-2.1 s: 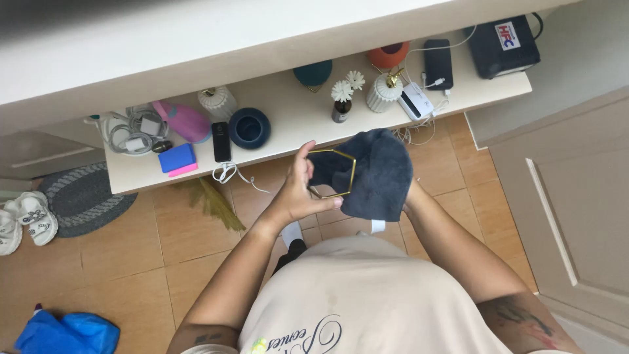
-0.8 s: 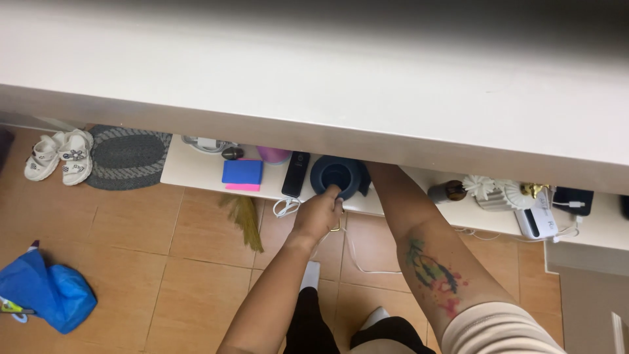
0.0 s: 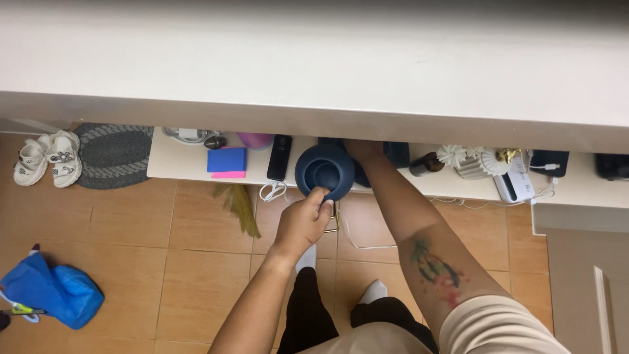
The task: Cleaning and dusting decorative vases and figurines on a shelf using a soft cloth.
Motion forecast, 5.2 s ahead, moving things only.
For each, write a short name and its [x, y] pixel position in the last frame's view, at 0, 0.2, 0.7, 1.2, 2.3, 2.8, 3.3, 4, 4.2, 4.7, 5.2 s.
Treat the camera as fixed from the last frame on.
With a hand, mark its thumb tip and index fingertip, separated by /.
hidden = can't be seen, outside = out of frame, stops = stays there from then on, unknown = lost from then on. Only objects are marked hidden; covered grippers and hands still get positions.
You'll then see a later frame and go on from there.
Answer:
dark gray cloth: [385, 157] [389, 168] [399, 264] [406, 271] [392, 281] [388, 252] [381, 214] [383, 212] [384, 222] [373, 217] [380, 243]
round navy blue vase: [324, 172] [330, 169] [365, 162] [375, 166] [381, 163] [383, 169] [371, 173] [377, 181] [379, 183] [376, 173] [400, 180]
gold hexagonal vase stand: [329, 218] [334, 218] [362, 203] [369, 203] [390, 214] [409, 206] [398, 178] [392, 176] [394, 175] [389, 176] hidden
left hand: [331, 202]/[328, 193] [337, 198]/[333, 189] [370, 181]/[367, 171] [379, 180]/[377, 171] [371, 196]/[375, 192] [378, 187]/[376, 159] [371, 180]/[365, 160] [376, 198]/[368, 184] [378, 210]/[371, 196] [374, 187]/[366, 173] [397, 192]/[389, 175]
right hand: [344, 128]/[346, 123] [351, 159]/[354, 150] [410, 258]/[411, 257] [418, 267]/[419, 262] [395, 236]/[386, 234] [409, 222]/[405, 223] [400, 186]/[394, 186] [387, 180]/[388, 188] [386, 189]/[385, 189] [387, 186]/[382, 191] [391, 215]/[394, 213]

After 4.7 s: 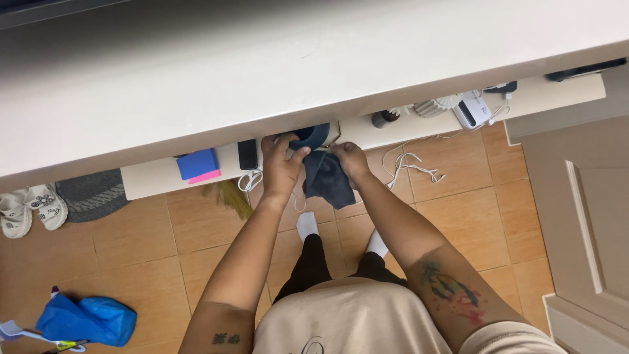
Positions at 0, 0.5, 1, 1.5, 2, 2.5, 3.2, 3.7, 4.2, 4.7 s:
dark gray cloth: [327, 178] [338, 201] [345, 207] [350, 207] [358, 214] [359, 210] [370, 219] [369, 218] [371, 218] [449, 233]
round navy blue vase: [308, 136] [332, 136] [329, 135] [321, 131] [313, 128] [308, 128] [307, 129] [308, 131] [308, 131] [309, 150]
left hand: [308, 150]/[297, 138] [331, 148]/[320, 134] [330, 147]/[320, 132] [323, 139]/[310, 125] [313, 144]/[301, 121] [314, 158]/[284, 130] [315, 147]/[304, 135] [316, 146]/[304, 135] [316, 145]/[304, 132] [348, 175]/[340, 156]
right hand: [332, 145]/[330, 151] [341, 172]/[345, 169] [348, 179]/[349, 177] [353, 180]/[352, 179] [361, 186]/[360, 186] [368, 180]/[365, 179] [375, 188]/[373, 189] [374, 188]/[373, 188] [378, 187]/[375, 187] [461, 217]/[431, 202]

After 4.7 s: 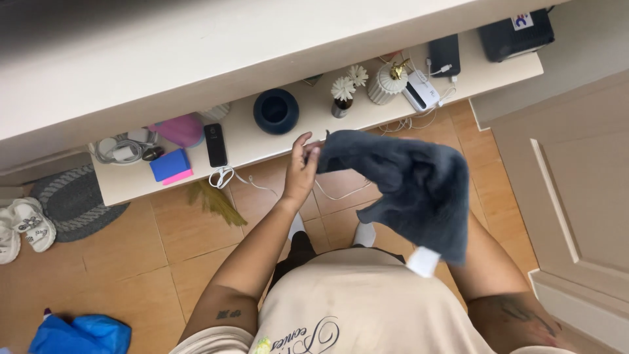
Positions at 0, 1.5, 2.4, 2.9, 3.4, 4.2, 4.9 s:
dark gray cloth: [408, 187] [388, 177] [404, 187] [394, 214] [417, 191] [431, 197] [423, 204]
brown bottle with white flowers: [342, 103] [342, 103] [342, 103] [342, 103] [324, 111] [383, 160] [410, 179]
left hand: [318, 149]/[311, 134] [355, 176]/[348, 146] [349, 172]/[347, 165] [359, 156]/[356, 155] [332, 124]/[314, 103] [386, 177]/[376, 161] [406, 193]/[393, 173]
right hand: [405, 156]/[381, 149] [445, 176]/[441, 156] [466, 190]/[455, 186] [353, 228]/[346, 199] [378, 190]/[365, 190] [364, 184]/[385, 140] [392, 184]/[385, 169]

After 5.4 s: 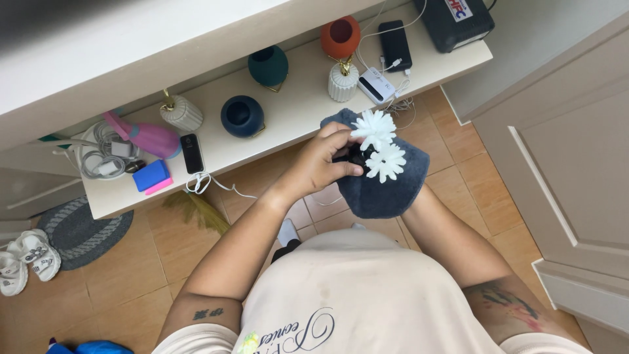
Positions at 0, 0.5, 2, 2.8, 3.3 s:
dark gray cloth: [385, 182] [382, 171] [381, 182] [362, 178] [328, 174]
brown bottle with white flowers: [358, 155] [350, 154] [348, 159] [331, 121] [258, 8]
left hand: [359, 174]/[363, 142] [369, 167]/[354, 126] [364, 176]/[331, 121] [336, 143]/[324, 102] outside
right hand: [345, 164]/[341, 144] [363, 151]/[353, 131] [371, 134]/[339, 127] [356, 152]/[343, 140] [324, 156]/[319, 140]

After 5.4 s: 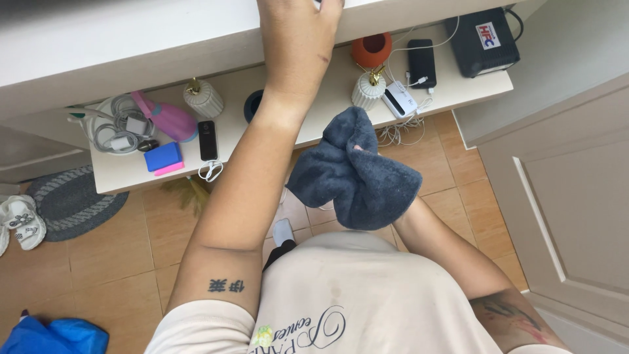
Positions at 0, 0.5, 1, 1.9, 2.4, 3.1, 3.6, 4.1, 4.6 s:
dark gray cloth: [356, 172] [382, 174] [386, 173] [379, 175] [404, 173] [435, 199] [428, 218] [432, 166] [429, 179]
brown bottle with white flowers: [318, 5] [347, 13] stops
round teal vase: [304, 65] [304, 65] [297, 63] [304, 72] [343, 102] [427, 182] [420, 171] [416, 160] [430, 153]
left hand: outside [381, 78]/[361, 50] [318, 90]/[309, 76] [301, 81]/[297, 65] [339, 131]/[332, 117] [386, 209]/[402, 208] [384, 203]/[380, 193] [379, 185]/[379, 175] [398, 193]/[407, 175]
right hand: [356, 146]/[338, 153] [377, 127]/[349, 120] [386, 141]/[370, 136] [411, 150]/[376, 138] [425, 149]/[391, 131] [453, 140]/[426, 138] [433, 164]/[416, 157] [455, 148]/[413, 140] [428, 174]/[415, 146]

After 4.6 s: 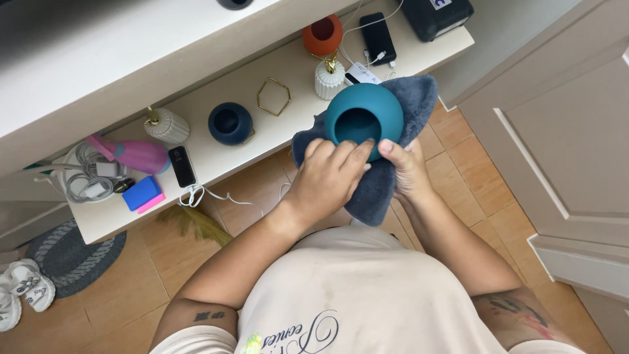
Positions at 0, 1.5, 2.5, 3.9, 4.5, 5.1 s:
dark gray cloth: [393, 148] [338, 162] [430, 134] [367, 178] [382, 140] [387, 130]
round teal vase: [365, 121] [320, 117] [314, 141] [340, 149] [308, 132] [324, 132]
left hand: [365, 169]/[367, 148] [273, 101]/[311, 93] [282, 124]/[305, 109] [352, 165]/[339, 126] [310, 131]/[295, 105] [332, 148]/[304, 100]
right hand: [387, 143]/[375, 118] [349, 191]/[336, 188] [398, 122]/[383, 104] [336, 195]/[331, 158] [381, 129]/[378, 121] [357, 128]/[367, 100]

